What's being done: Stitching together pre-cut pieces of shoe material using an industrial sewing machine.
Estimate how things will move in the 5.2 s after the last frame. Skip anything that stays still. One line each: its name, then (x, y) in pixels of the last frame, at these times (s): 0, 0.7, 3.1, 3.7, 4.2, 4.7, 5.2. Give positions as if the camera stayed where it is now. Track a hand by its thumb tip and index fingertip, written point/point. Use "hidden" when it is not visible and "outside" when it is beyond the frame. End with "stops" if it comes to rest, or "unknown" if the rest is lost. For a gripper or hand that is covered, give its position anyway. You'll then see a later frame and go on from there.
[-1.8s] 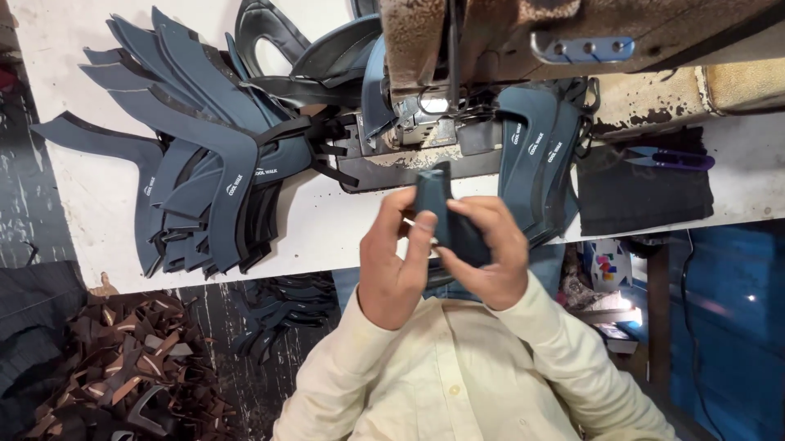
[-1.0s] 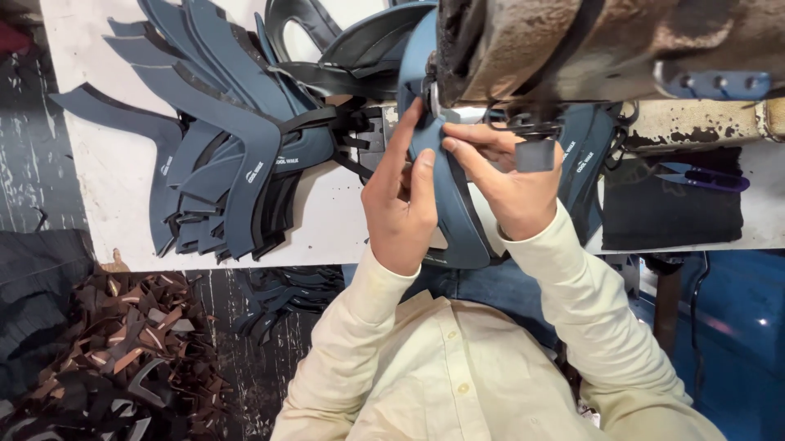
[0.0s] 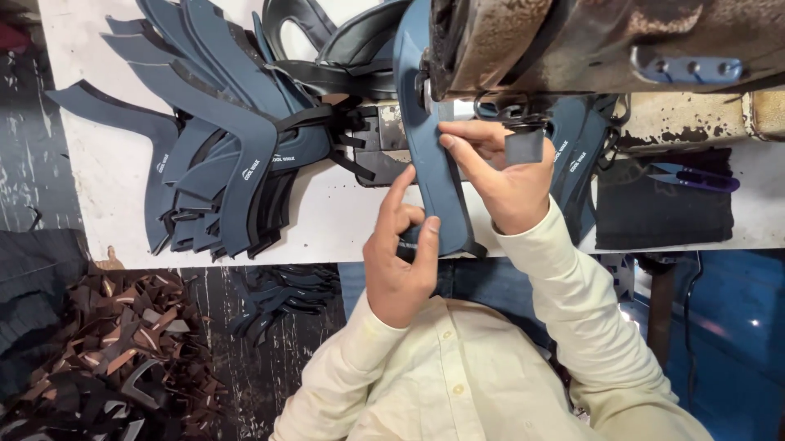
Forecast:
blue curved shoe piece: (444, 202) (438, 128) (400, 74) (409, 112) (418, 98) (423, 97) (432, 99)
left hand: (433, 223)/(406, 166) (407, 122)/(400, 60) (412, 99)/(425, 67) (410, 129)/(410, 101) (416, 126)/(409, 91) (425, 197)/(385, 141) (401, 126)/(381, 74)
right hand: (451, 140)/(449, 123) (446, 135)/(446, 113) (779, 220)/(781, 193) (438, 142)/(440, 120) (441, 141)/(440, 122) (440, 136)/(440, 116) (467, 141)/(462, 117)

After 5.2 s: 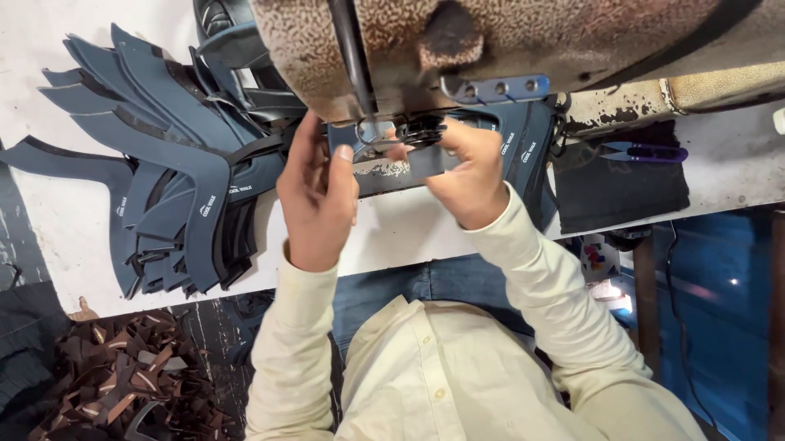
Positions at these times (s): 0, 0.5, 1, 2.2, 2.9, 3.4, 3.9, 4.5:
blue curved shoe piece: (341, 135) (316, 133) (316, 133) hidden hidden hidden hidden hidden
blue curved shoe piece: (513, 129) (513, 157) (391, 240) (392, 223) (368, 196) (354, 156) (346, 133) (344, 130)
left hand: (343, 152)/(317, 106) (333, 203)/(325, 186) (366, 202)/(335, 155) (364, 177)/(335, 128) (353, 203)/(328, 153) (342, 143)/(324, 90) (337, 113)/(317, 59) (335, 111)/(315, 56)
right hand: (408, 157)/(398, 136) (498, 158)/(509, 119) (396, 196)/(392, 152) (386, 161)/(382, 146) (382, 163)/(377, 145) (378, 160)/(376, 141) (387, 162)/(388, 161) (386, 162)/(387, 163)

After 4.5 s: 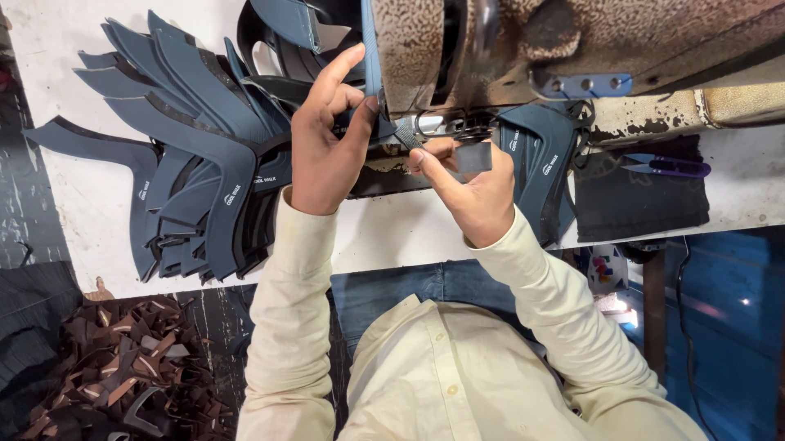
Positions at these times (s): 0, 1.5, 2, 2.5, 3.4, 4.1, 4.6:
blue curved shoe piece: (381, 123) (376, 103) (371, 109) (380, 103) (388, 127) (389, 136) (308, 54)
blue curved shoe piece: (554, 135) (554, 135) (554, 135) (554, 135) (554, 135) (554, 135) (578, 167)
left hand: (375, 103)/(359, 47) (383, 102)/(389, 74) (388, 122)/(392, 89) (394, 116)/(400, 88) (387, 153)/(377, 120) (395, 189)/(361, 137) (370, 127)/(363, 83)

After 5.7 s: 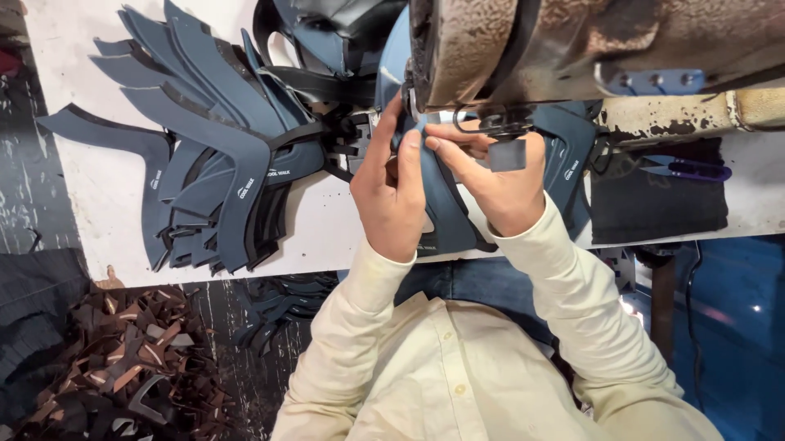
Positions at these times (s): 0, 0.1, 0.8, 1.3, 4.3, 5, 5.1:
blue curved shoe piece: (444, 214) (442, 208) (424, 187) (424, 184) (394, 99) (420, 121) (417, 115)
left hand: (413, 141)/(400, 99) (418, 154)/(399, 109) (415, 203)/(390, 141) (416, 204)/(393, 144) (415, 96)/(412, 81) (410, 136)/(404, 105) (411, 135)/(400, 100)

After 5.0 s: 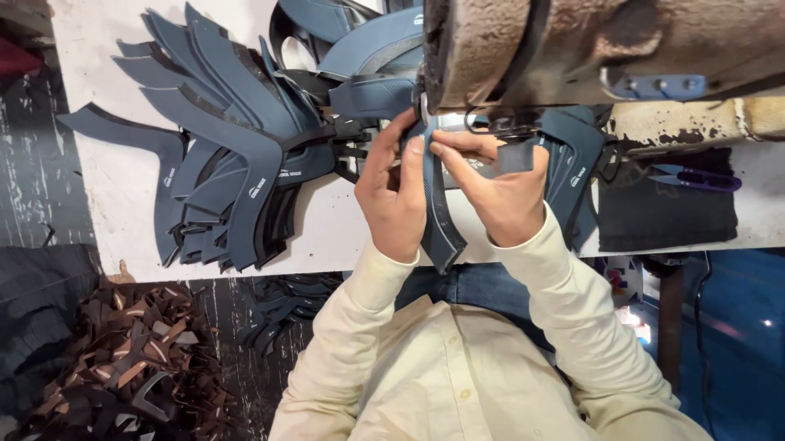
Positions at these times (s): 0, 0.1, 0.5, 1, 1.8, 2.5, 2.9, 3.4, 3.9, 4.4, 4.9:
blue curved shoe piece: (426, 129) (423, 123) (417, 140) (412, 131) (397, 115) (397, 115) (397, 115) (397, 115) (397, 115) hidden hidden
blue curved shoe piece: (584, 145) (584, 145) (584, 145) (584, 145) (569, 138) (547, 145) (576, 143) (440, 236) (432, 226) (437, 221) (424, 207)
left hand: (415, 143)/(410, 113) (416, 142)/(406, 108) (441, 227)/(401, 174) (420, 176)/(395, 123) (425, 220)/(424, 200) (441, 245)/(436, 233) (442, 245)/(437, 232) (442, 227)/(435, 202) (417, 185)/(393, 136) (412, 154)/(394, 111) (416, 227)/(391, 173)
right hand: (442, 151)/(442, 132) (441, 152)/(442, 134) (446, 152)/(443, 136) (450, 152)/(450, 137) (559, 152)/(578, 107) (536, 159)/(547, 119) (547, 158)/(579, 119) (456, 264)/(462, 254) (437, 165)/(435, 140) (436, 153)/(433, 132) (434, 153)/(431, 135)

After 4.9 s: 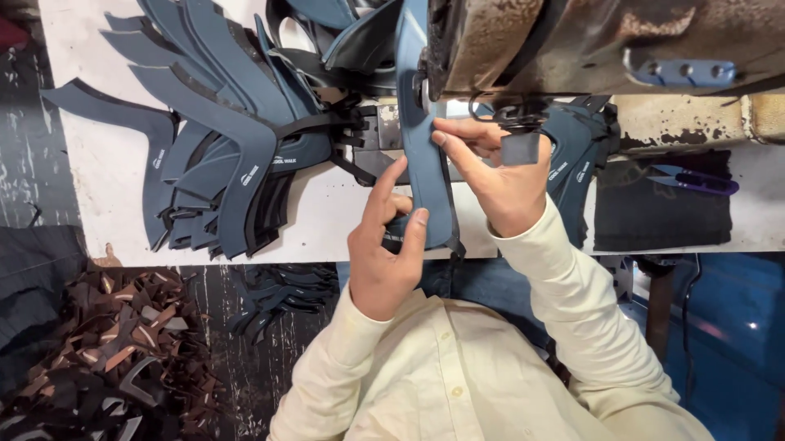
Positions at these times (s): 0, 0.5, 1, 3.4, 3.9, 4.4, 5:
blue curved shoe piece: (432, 196) (430, 154) (426, 107) (411, 88) (414, 88) (397, 98) (415, 117)
left hand: (421, 216)/(399, 158) (413, 153)/(401, 96) (414, 85)/(404, 26) (423, 98)/(444, 45) (423, 104)/(438, 72) (416, 108)/(415, 92) (409, 137)/(405, 104)

